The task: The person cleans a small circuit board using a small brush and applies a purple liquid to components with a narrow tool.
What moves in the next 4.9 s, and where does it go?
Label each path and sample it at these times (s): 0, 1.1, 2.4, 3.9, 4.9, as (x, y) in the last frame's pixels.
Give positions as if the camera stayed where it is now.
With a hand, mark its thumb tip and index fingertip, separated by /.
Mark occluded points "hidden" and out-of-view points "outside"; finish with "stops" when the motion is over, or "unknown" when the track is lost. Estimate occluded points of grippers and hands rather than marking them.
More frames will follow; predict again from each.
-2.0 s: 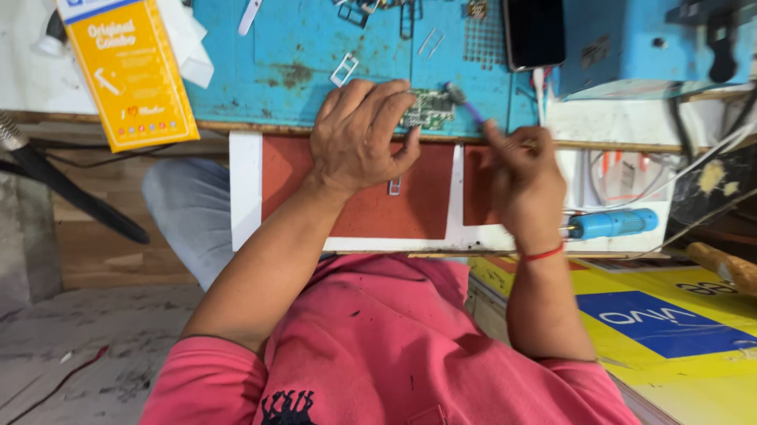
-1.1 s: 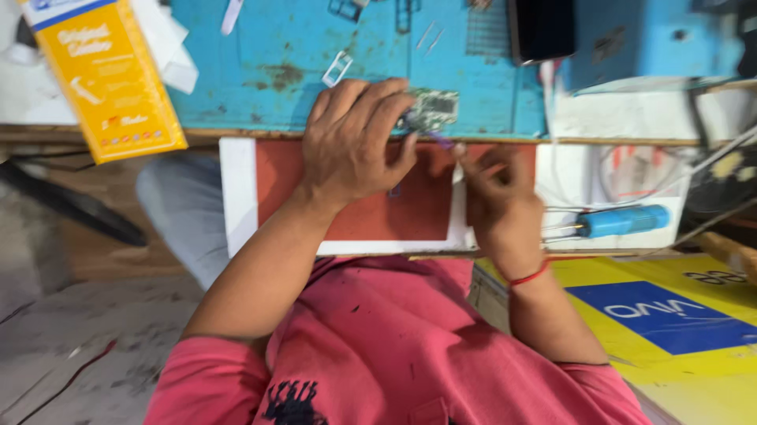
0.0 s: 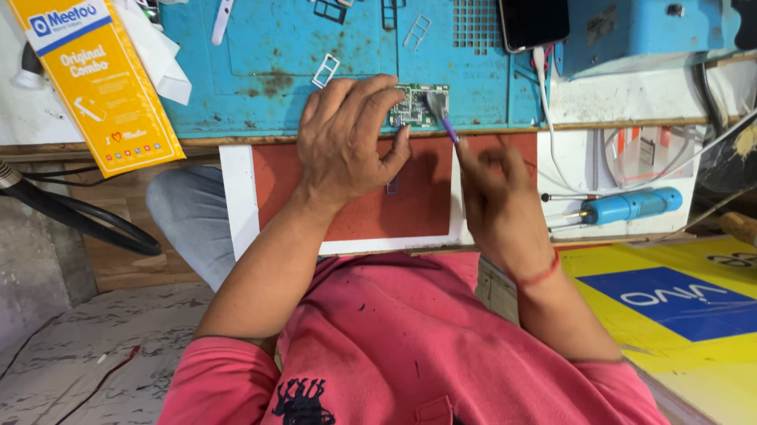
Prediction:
purple toothbrush: (451, 131) (461, 114) (442, 120) (434, 131) (458, 119)
left hand: (404, 125)/(395, 93) (408, 117)/(398, 89) (402, 119)/(389, 117) (404, 116)/(397, 94) (403, 119)/(400, 85)
right hand: (470, 175)/(457, 137) (501, 158)/(482, 123) (467, 157)/(447, 127) (479, 164)/(460, 134) (496, 153)/(479, 124)

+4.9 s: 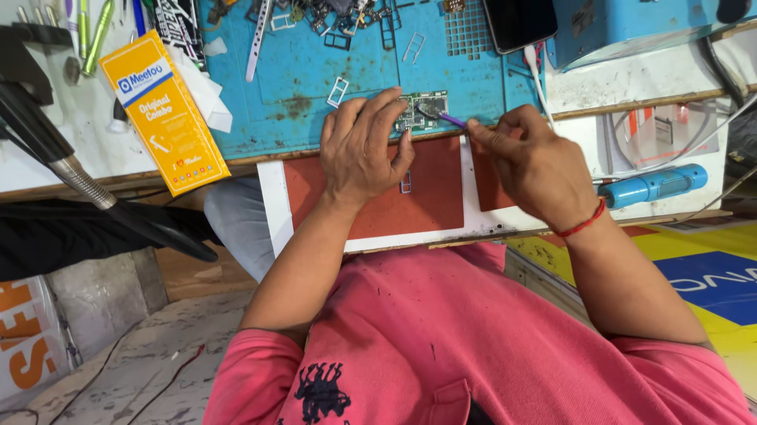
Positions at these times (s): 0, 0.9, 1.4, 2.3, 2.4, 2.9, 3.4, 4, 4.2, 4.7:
right hand: (496, 149)/(476, 124) (478, 158)/(458, 131) (495, 169)/(474, 135) (471, 163)/(456, 129) (470, 171)/(458, 139) (483, 158)/(464, 129) (487, 164)/(463, 139) (497, 156)/(473, 124) (494, 156)/(469, 128) (489, 157)/(467, 127)

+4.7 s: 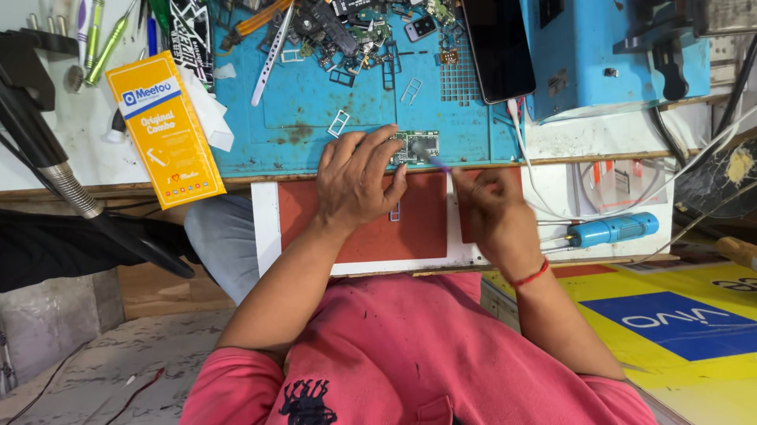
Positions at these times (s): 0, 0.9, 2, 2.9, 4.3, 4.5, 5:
purple toothbrush: (442, 166) (426, 162) (442, 164) (442, 163) (461, 150) (452, 147) (443, 154)
left hand: (403, 164)/(397, 141) (404, 164)/(393, 151) (403, 167)/(392, 166) stops
right hand: (475, 197)/(457, 169) (458, 187)/(438, 164) (464, 196)/(448, 173) (462, 190)/(450, 166) (475, 174)/(467, 152) (489, 171)/(469, 151) (475, 178)/(456, 157)

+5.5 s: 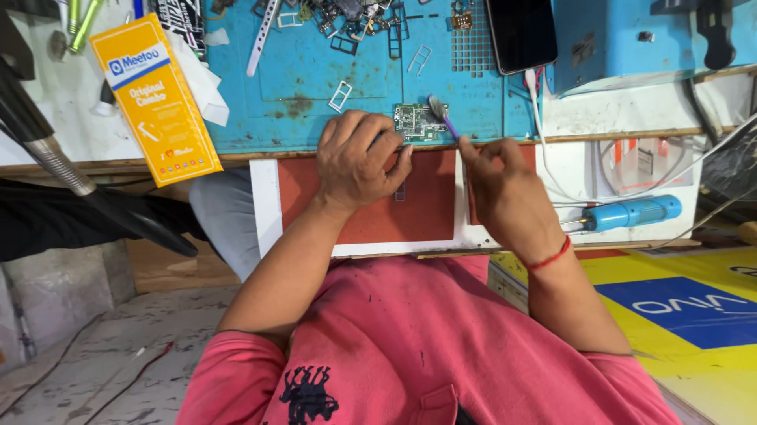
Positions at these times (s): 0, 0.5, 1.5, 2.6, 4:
purple toothbrush: (452, 129) (450, 140) (425, 153) (454, 141) (456, 135)
left hand: (408, 151)/(394, 149) (406, 155)/(393, 150) (399, 152)/(393, 127) (404, 145)/(394, 118) (405, 149)/(393, 145)
right hand: (474, 183)/(460, 147) (467, 176)/(453, 146) (457, 191)/(442, 160) (473, 182)/(458, 150) (476, 178)/(461, 151)

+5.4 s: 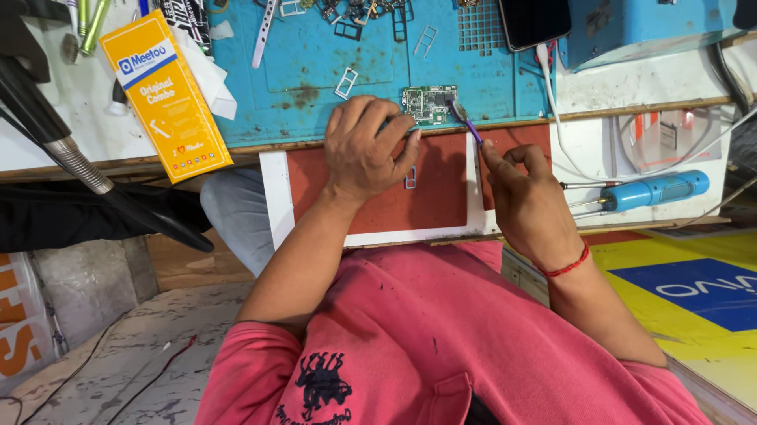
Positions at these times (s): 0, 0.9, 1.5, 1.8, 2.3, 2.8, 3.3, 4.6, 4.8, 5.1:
purple toothbrush: (473, 131) (460, 124) (460, 105) (459, 127) (452, 120) (452, 132) (453, 127) (437, 116) (473, 111) (481, 112)
right hand: (491, 172)/(481, 138) (478, 167)/(466, 139) (488, 151)/(474, 123) (501, 148)/(479, 129) (496, 135)/(473, 120) (494, 147)/(473, 128) (494, 148)/(472, 127) (489, 136)/(462, 117) (503, 140)/(480, 111) (509, 134)/(488, 110)

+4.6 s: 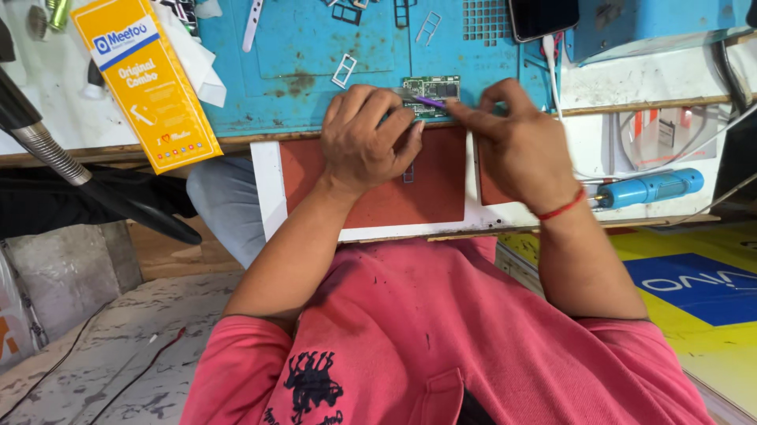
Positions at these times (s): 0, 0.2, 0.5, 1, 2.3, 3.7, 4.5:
purple toothbrush: (434, 104) (471, 99) (478, 100) (435, 110) (425, 113) (447, 133) (447, 116)
right hand: (486, 125)/(459, 105) (501, 129)/(478, 99) (507, 124)/(486, 98) (483, 135)/(462, 115) (470, 132)/(447, 114) (466, 180)/(456, 139) (459, 158)/(449, 122)

